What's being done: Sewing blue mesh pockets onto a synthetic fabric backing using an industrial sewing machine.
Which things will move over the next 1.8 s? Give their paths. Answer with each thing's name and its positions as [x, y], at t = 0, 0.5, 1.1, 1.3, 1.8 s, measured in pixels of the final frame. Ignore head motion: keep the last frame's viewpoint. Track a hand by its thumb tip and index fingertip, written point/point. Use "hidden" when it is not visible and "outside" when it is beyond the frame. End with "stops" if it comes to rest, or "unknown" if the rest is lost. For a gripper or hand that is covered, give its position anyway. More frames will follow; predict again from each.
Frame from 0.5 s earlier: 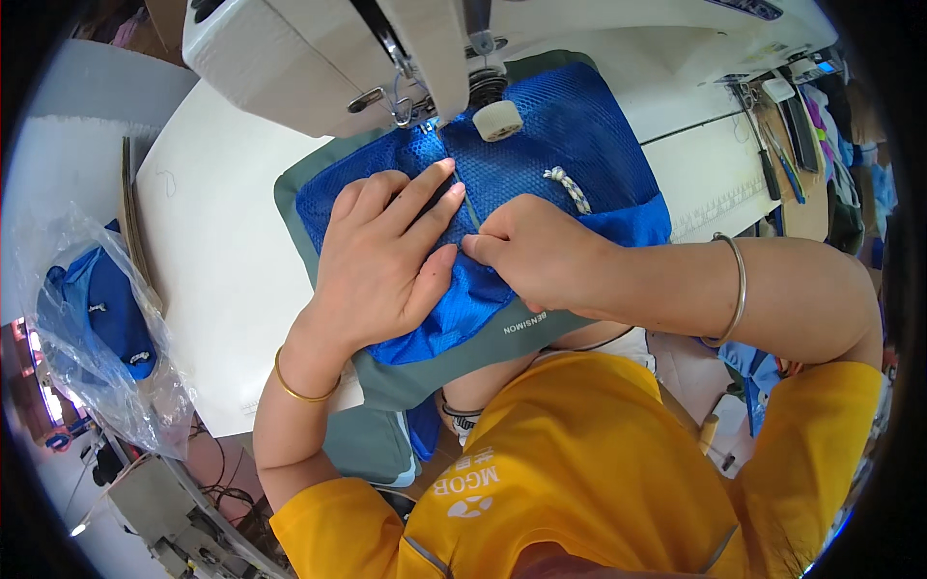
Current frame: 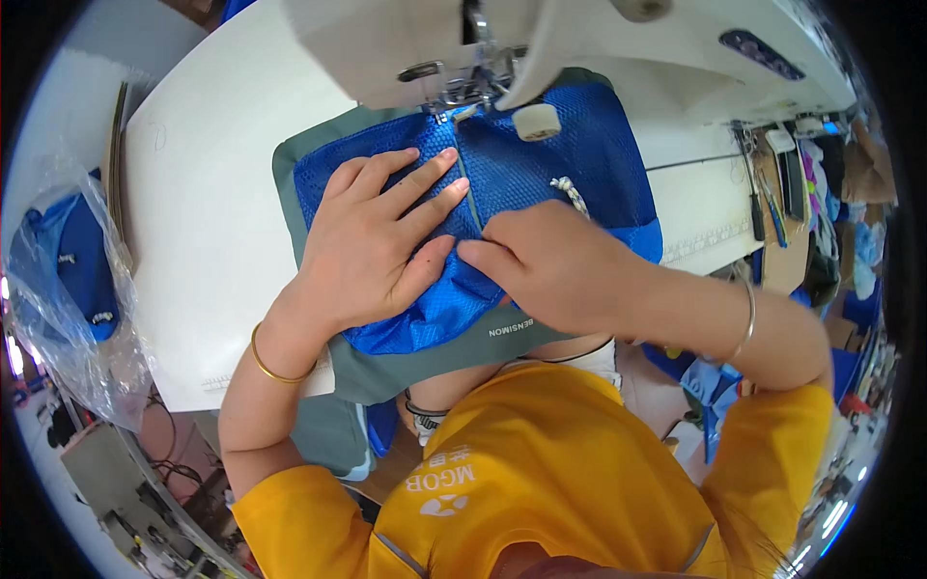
gray-green fabric panel with blue mesh pockets: [469, 232] [473, 227] [484, 217] [493, 219] [474, 223]
right hand: [483, 259]/[509, 287] [505, 187]/[473, 146] [501, 224]/[486, 180] [648, 224]/[657, 194] [782, 207]/[785, 200]

